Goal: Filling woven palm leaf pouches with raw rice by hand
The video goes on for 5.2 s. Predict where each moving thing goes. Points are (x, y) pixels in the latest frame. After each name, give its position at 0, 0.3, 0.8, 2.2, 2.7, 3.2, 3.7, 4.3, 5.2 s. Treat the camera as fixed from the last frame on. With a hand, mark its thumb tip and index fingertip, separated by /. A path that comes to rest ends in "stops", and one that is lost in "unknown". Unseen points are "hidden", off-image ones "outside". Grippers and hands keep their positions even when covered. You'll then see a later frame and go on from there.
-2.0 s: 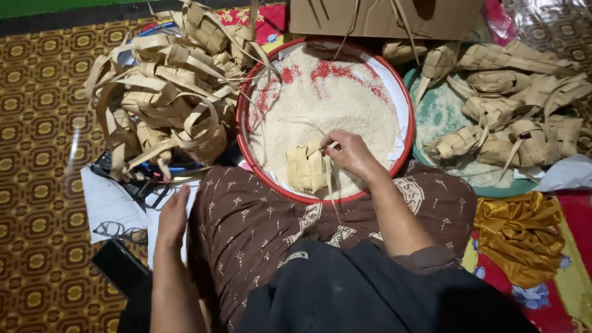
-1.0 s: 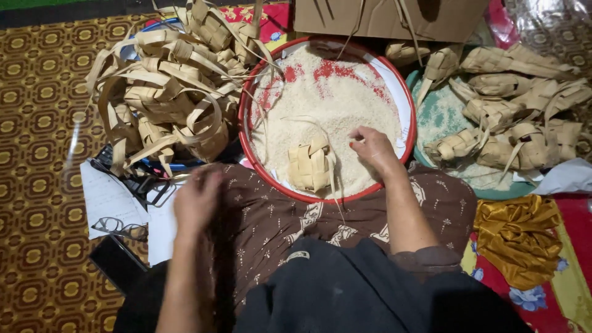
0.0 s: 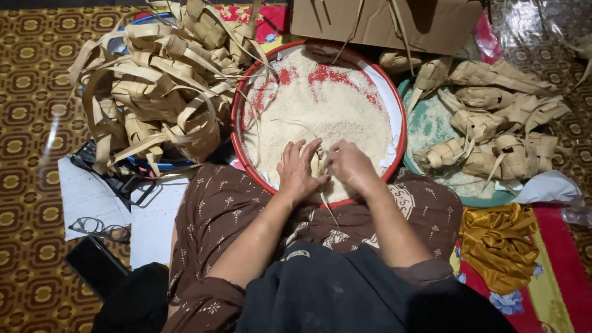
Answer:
right hand: (333, 167)/(328, 156) (329, 168)/(324, 156) (336, 157)/(347, 139) (330, 163)/(329, 151) (331, 165)/(329, 150) (334, 166)/(331, 155) (337, 164)/(333, 150) (335, 156)/(328, 150) (337, 169)/(334, 159)

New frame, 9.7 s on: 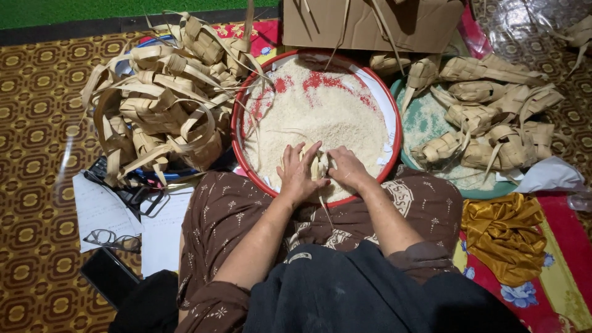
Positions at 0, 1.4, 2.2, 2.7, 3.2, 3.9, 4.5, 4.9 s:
left hand: (327, 183)/(320, 144) (327, 182)/(320, 143) (328, 183)/(320, 142) (328, 180)/(321, 140) (329, 181)/(320, 140) (327, 181)/(322, 142) (326, 181)/(313, 134) (328, 181)/(309, 132)
right hand: (331, 173)/(329, 156) (352, 153)/(341, 153) (332, 191)/(329, 156) (339, 159)/(348, 140) (331, 161)/(332, 148) (325, 165)/(317, 157) (325, 168)/(324, 148) (328, 147)/(325, 136)

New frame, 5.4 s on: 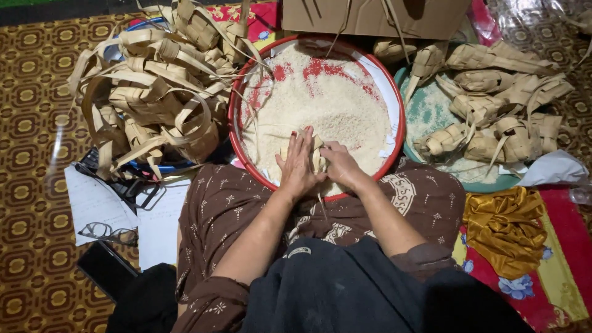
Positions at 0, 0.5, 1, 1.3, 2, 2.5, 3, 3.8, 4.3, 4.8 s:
woven palm leaf pouch: (305, 157) (305, 157) (310, 154) (309, 148) (317, 148) (330, 141) (318, 148) (319, 148) (318, 151) (329, 147)
left hand: (326, 177)/(310, 127) (327, 177)/(308, 126) (329, 172)/(294, 125) (326, 168)/(289, 129) (333, 170)/(296, 125) (347, 175)/(316, 119) (343, 165)/(316, 119) (341, 170)/(314, 122) (341, 172)/(315, 129) (352, 184)/(322, 125)
right hand: (323, 173)/(318, 157) (332, 164)/(320, 157) (307, 152)/(311, 156) (311, 141)/(317, 146) (336, 131)/(337, 132) (342, 134)/(333, 137) (317, 163)/(316, 119) (316, 162)/(316, 124) (318, 175)/(314, 134) (339, 127)/(331, 122)

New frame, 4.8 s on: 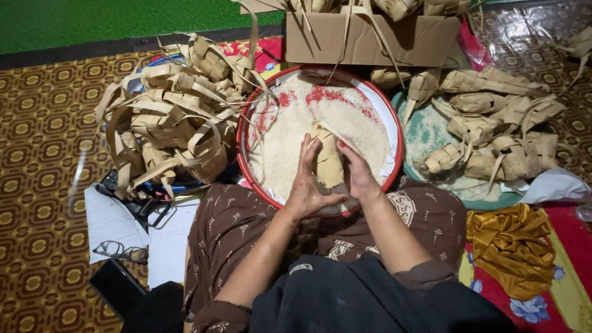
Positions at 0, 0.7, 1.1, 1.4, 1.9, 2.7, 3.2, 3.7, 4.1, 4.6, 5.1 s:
woven palm leaf pouch: (328, 159) (314, 161) (320, 163) (323, 161) (330, 165) (333, 164) (321, 169) (322, 171) (327, 162) (329, 168) (313, 157)
left hand: (351, 194)/(321, 138) (324, 179)/(305, 148) (319, 165)/(307, 144) (319, 170)/(310, 151) (315, 175)/(307, 161) (309, 159)/(303, 147) (328, 133)/(319, 108) (334, 143)/(323, 120) (336, 169)/(324, 141) (319, 166)/(318, 146) (292, 138)/(303, 143)
right hand: (337, 141)/(330, 136) (326, 161)/(325, 141) (332, 148)/(326, 142) (336, 142)/(332, 136) (348, 142)/(347, 134) (361, 140)/(363, 133) (323, 155)/(321, 147) (317, 162)/(317, 161) (328, 135)/(327, 129) (321, 140)/(320, 133) (377, 148)/(378, 141)

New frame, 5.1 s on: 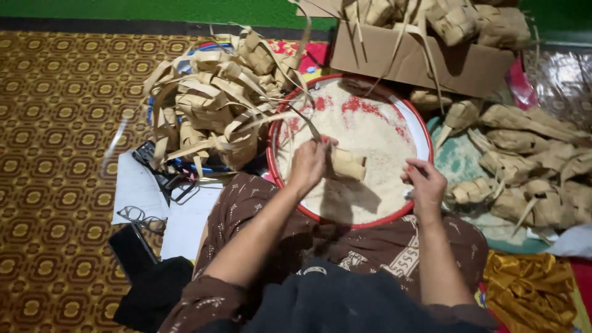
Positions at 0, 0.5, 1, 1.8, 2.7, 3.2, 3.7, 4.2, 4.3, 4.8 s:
woven palm leaf pouch: (343, 165) (184, 49) (166, 82) (198, 55) stops
pile of raw white rice: (352, 150) (352, 150) (352, 150) (352, 150) (353, 142) (361, 177) (384, 182) (379, 161) (378, 161) (390, 163)
left hand: (327, 143)/(336, 149) (128, 21)/(160, 27) (181, 89)/(160, 78) (340, 156)/(338, 140) (338, 137)/(341, 127) (333, 122)/(333, 110) (376, 124)/(380, 120) (376, 137)/(374, 132) (376, 145)/(375, 138) (362, 170)/(367, 153)
right hand: (408, 167)/(409, 160) (404, 172)/(402, 167) (397, 170)/(397, 165) (388, 160)/(399, 151) (360, 144)/(356, 130) (383, 139)/(394, 122) (386, 125)/(384, 108) (380, 141)/(375, 127) (380, 152)/(379, 137) (433, 134)/(434, 128)

